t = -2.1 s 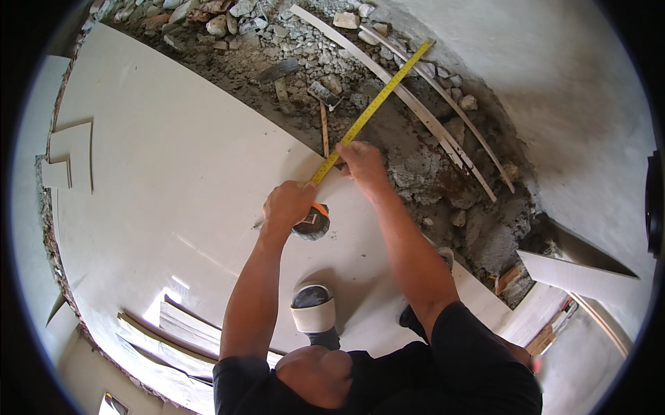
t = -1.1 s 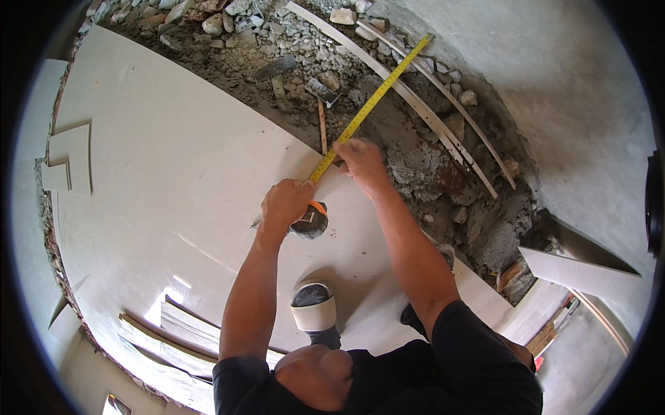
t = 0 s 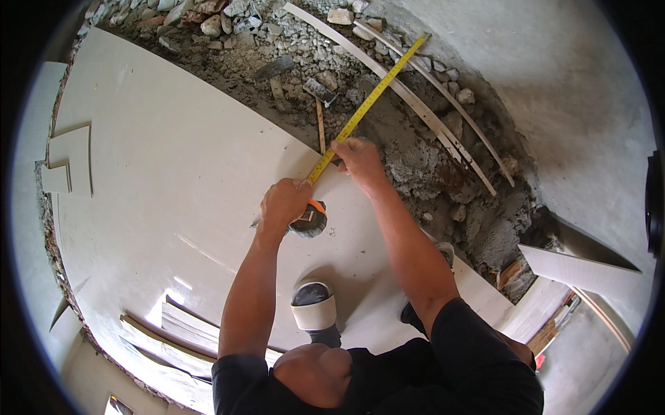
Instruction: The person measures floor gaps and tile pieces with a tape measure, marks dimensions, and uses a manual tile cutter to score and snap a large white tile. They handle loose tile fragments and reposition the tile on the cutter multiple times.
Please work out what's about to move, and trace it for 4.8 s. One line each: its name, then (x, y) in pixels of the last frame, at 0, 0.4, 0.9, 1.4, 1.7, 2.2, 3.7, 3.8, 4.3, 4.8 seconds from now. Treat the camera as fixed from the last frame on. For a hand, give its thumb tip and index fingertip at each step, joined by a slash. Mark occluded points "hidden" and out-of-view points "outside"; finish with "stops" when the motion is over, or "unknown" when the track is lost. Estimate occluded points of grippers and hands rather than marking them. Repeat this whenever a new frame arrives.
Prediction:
orange and black tape measure: (309, 219) (309, 216) (308, 217) (306, 217) (306, 217) (303, 218) (267, 372) outside hidden hidden
left hand: (307, 182)/(299, 199) (308, 179)/(300, 195) (307, 181)/(302, 196) (306, 181)/(300, 196) (306, 180)/(299, 198) (302, 182)/(294, 198) (267, 331)/(272, 335) (270, 394)/(274, 390) unknown
right hand: (332, 144)/(335, 156) (332, 141)/(335, 153) (332, 140)/(335, 156) (330, 140)/(333, 156) (331, 140)/(334, 156) (327, 142)/(331, 159) (291, 287)/(297, 293) (297, 383)/(303, 380) outside outside

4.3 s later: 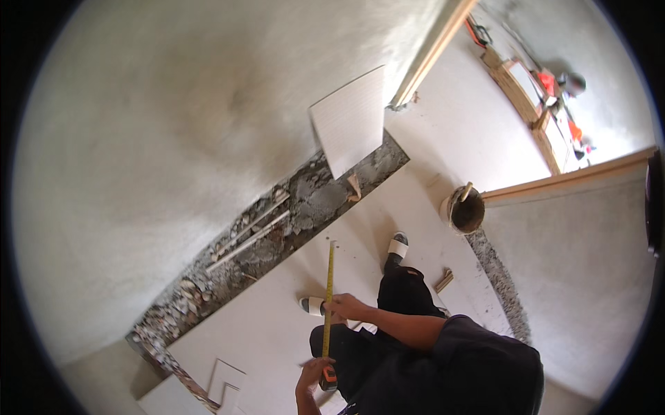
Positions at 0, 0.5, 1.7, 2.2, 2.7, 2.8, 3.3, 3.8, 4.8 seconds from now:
orange and black tape measure: (328, 377) (406, 285) (466, 69) (448, 24) (446, 7) (447, 1) outside outside hidden
left hand: (325, 359)/(333, 363) (405, 265)/(405, 274) (468, 58)/(467, 66) (453, 18)/(448, 22) (454, 6)/(449, 8) (454, 1)/(449, 2) outside outside (404, 7)/(403, 7)
right hand: (327, 305)/(332, 312) (459, 175)/(451, 186) (516, 70)/(513, 76) (511, 113)/(510, 115) (496, 53)/(497, 52) (496, 25)/(495, 28) (469, 3)/(473, 11) outside outside/(426, 2)

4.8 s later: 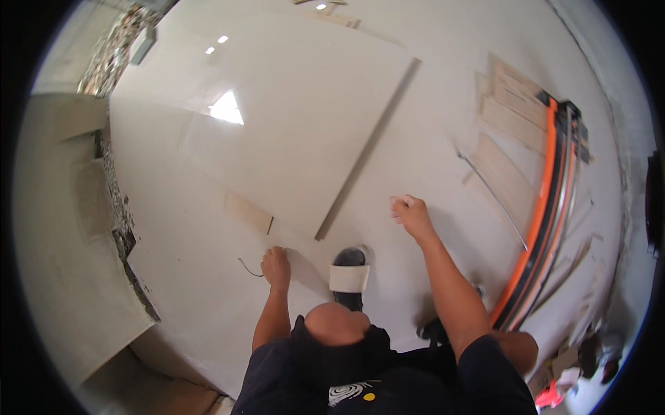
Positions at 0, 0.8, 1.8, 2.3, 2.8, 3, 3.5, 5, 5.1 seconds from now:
large white tile: (294, 117) (284, 118) (306, 120) (308, 123) (316, 112) (327, 115) (432, 164) (468, 185) (470, 173)
left hand: (282, 250)/(280, 252) (297, 219)/(294, 222) (227, 183)/(216, 185) (221, 161)/(209, 166) (205, 149)/(208, 161) (204, 152)/(213, 159) (260, 193)/(268, 205) (301, 166)/(321, 171) (270, 120)/(318, 151)
right hand: (394, 198)/(391, 204) (342, 193)/(345, 195) (382, 174)/(382, 183) (416, 162)/(414, 171) (419, 151)/(414, 166) (434, 145)/(429, 165) (543, 217)/(530, 236) (565, 245)/(560, 252) (576, 240)/(575, 248)

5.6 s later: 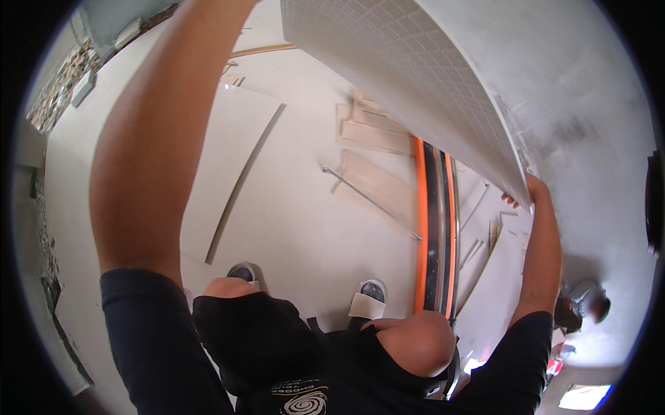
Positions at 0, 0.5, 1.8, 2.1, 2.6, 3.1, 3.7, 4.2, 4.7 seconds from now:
large white tile: (421, 73) (436, 81) (320, 184) (319, 189) (317, 195) (314, 198) (325, 200) (340, 208) (355, 203)
left hand: outside outside (168, 149)/(181, 149) (187, 185)/(189, 200) (211, 221)/(202, 233) (205, 223)/(198, 233) (203, 201)/(199, 213) (195, 216)/(194, 242) (239, 170)/(232, 193)
right hand: (505, 179)/(503, 188) (516, 164)/(513, 176) (429, 239)/(432, 242) (415, 247)/(420, 247) (416, 250)/(417, 249) (412, 248)/(409, 258) (414, 243)/(406, 261) (424, 263)/(410, 280) (429, 271)/(413, 285)

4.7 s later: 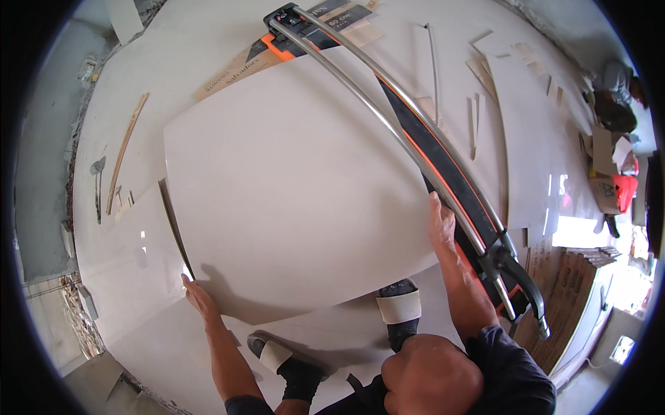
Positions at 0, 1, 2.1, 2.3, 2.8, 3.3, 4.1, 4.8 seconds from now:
orange and black tape measure: (244, 380) (244, 380) (244, 380) (244, 379) (192, 353) (210, 266) (173, 193) (177, 193)
large white tile: (296, 187) (327, 188) (316, 195) stops
left hand: (182, 275)/(198, 292) (234, 283)/(246, 288) (199, 365)/(193, 363) (253, 375)/(234, 375) (198, 358)/(197, 332) (238, 267)/(221, 242) (189, 181)/(189, 187) (189, 178)/(193, 184)
right hand: (433, 195)/(431, 218) (439, 259)/(429, 256) (448, 230)/(441, 230) (440, 212)/(442, 207) (219, 307)/(219, 281) (232, 256)/(232, 239) (284, 89)/(290, 100) (298, 78)/(306, 88)

